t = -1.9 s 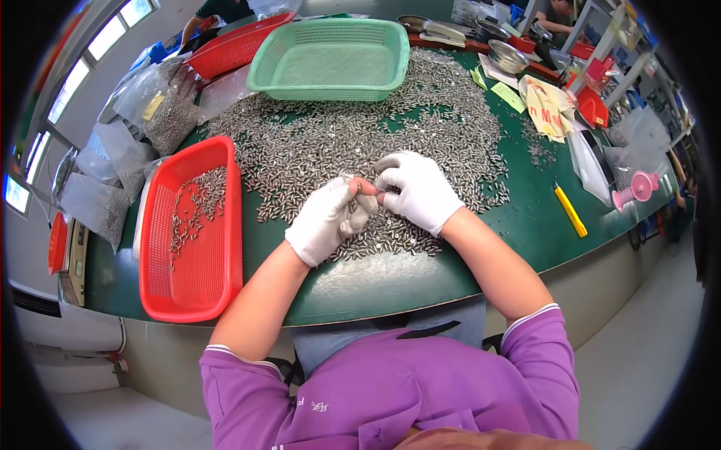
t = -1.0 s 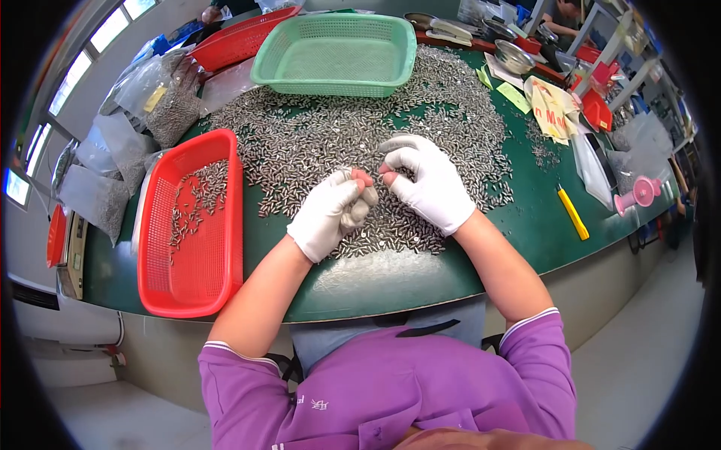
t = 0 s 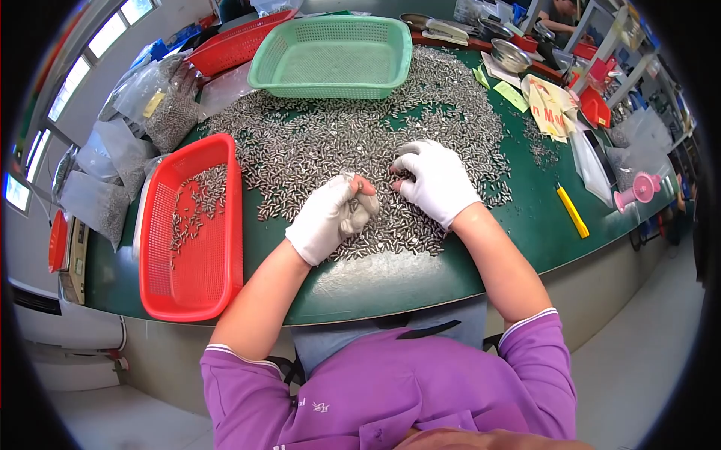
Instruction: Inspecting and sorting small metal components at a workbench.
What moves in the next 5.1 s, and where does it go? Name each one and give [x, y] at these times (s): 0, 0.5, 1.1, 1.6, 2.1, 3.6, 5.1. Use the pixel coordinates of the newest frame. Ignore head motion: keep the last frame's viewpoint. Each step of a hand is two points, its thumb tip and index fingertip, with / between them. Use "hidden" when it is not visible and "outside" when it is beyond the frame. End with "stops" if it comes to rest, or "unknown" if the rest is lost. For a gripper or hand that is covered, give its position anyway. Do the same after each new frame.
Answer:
left hand: [356, 178]/[368, 189] [366, 188]/[375, 188] [358, 179]/[371, 189] [371, 189]/[376, 192] [356, 178]/[371, 190] [367, 186]/[374, 191] [369, 187]/[376, 190]
right hand: [399, 182]/[400, 173] [384, 184]/[382, 174] [387, 190]/[389, 183] [378, 194]/[376, 184] [380, 192]/[380, 185] [391, 179]/[386, 166] [387, 181]/[376, 164]

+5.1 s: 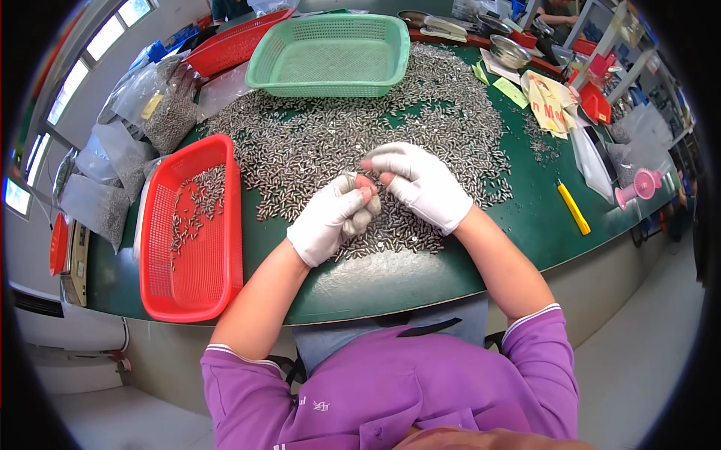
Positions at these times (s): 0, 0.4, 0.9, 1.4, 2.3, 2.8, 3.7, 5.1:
right hand: [386, 180]/[374, 163] [395, 173]/[397, 169] [378, 192]/[381, 180] [390, 181]/[395, 178] [397, 180]/[399, 176] [376, 188]/[376, 179] [377, 190]/[386, 183] [412, 168]/[415, 165]

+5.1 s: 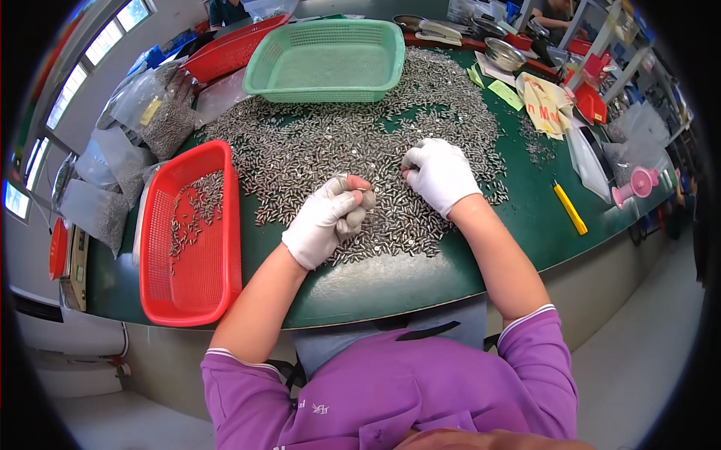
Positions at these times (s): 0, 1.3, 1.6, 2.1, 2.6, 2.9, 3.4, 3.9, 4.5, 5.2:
right hand: [409, 172]/[412, 169] [373, 196]/[372, 184] [401, 176]/[401, 165] [372, 193]/[368, 184] [387, 185]/[388, 181] [379, 179]/[382, 172] [372, 192]/[365, 181] [392, 183]/[393, 176] [375, 191]/[370, 179] [372, 194]/[371, 182]

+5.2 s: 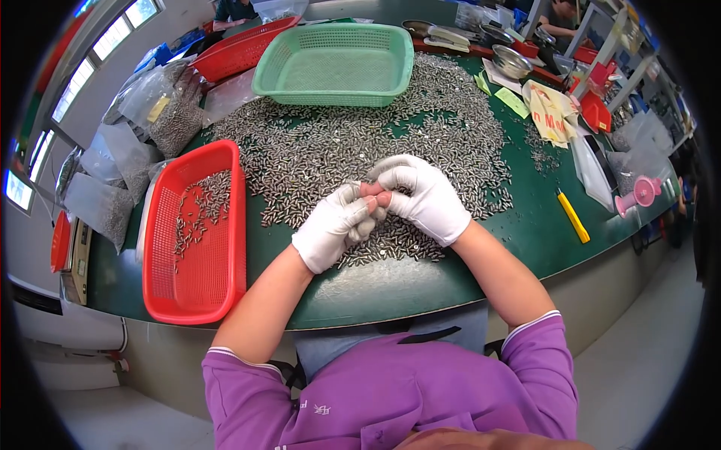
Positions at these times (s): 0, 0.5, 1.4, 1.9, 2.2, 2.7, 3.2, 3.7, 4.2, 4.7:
right hand: [379, 198]/[378, 186] [390, 191]/[394, 186] [389, 194]/[391, 187] [379, 197]/[379, 186] [384, 187]/[388, 176] [387, 196]/[386, 187] [381, 194]/[377, 185] [386, 200]/[385, 192] [383, 194]/[387, 185] [379, 199]/[379, 186]

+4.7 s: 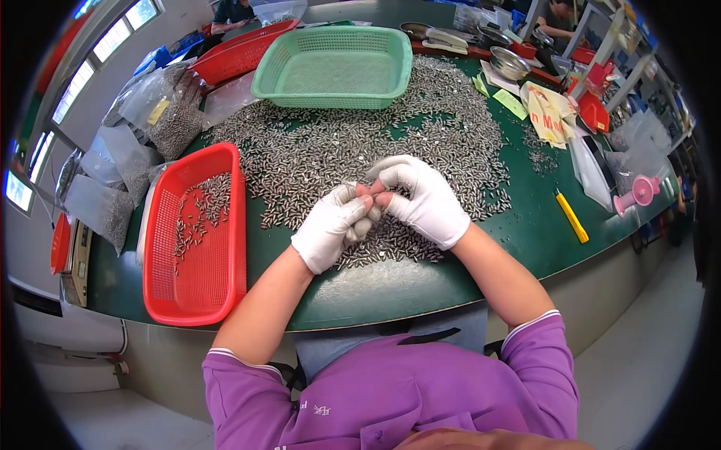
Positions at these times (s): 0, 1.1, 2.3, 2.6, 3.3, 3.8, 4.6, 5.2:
right hand: [378, 201]/[378, 188] [380, 197]/[374, 189] [400, 183]/[400, 172] [405, 183]/[407, 181] [387, 192]/[381, 183] [392, 200]/[386, 188] [387, 188]/[383, 174] [383, 202]/[381, 192]

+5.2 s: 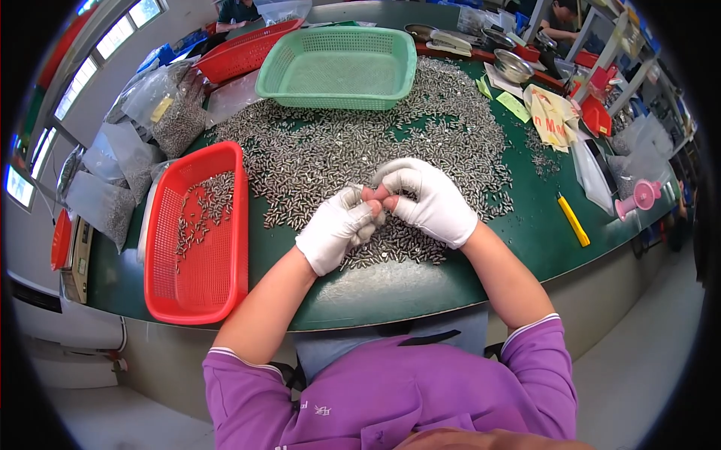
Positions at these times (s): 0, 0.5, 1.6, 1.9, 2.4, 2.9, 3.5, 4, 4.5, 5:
left hand: [376, 201]/[377, 199] [364, 190]/[376, 198] [368, 194]/[377, 199] [366, 191]/[377, 196] [354, 184]/[361, 189] [364, 192]/[369, 193] [360, 187]/[372, 196] [357, 187]/[369, 190] [371, 199]/[379, 197] [361, 189]/[372, 195]
right hand: [385, 204]/[384, 194] [387, 202]/[386, 193] [387, 195]/[380, 184] [385, 198]/[385, 191] [387, 194]/[390, 190] [389, 185]/[390, 177] [389, 196]/[388, 188] [392, 195]/[396, 189] [381, 198]/[378, 189] [388, 201]/[390, 193]

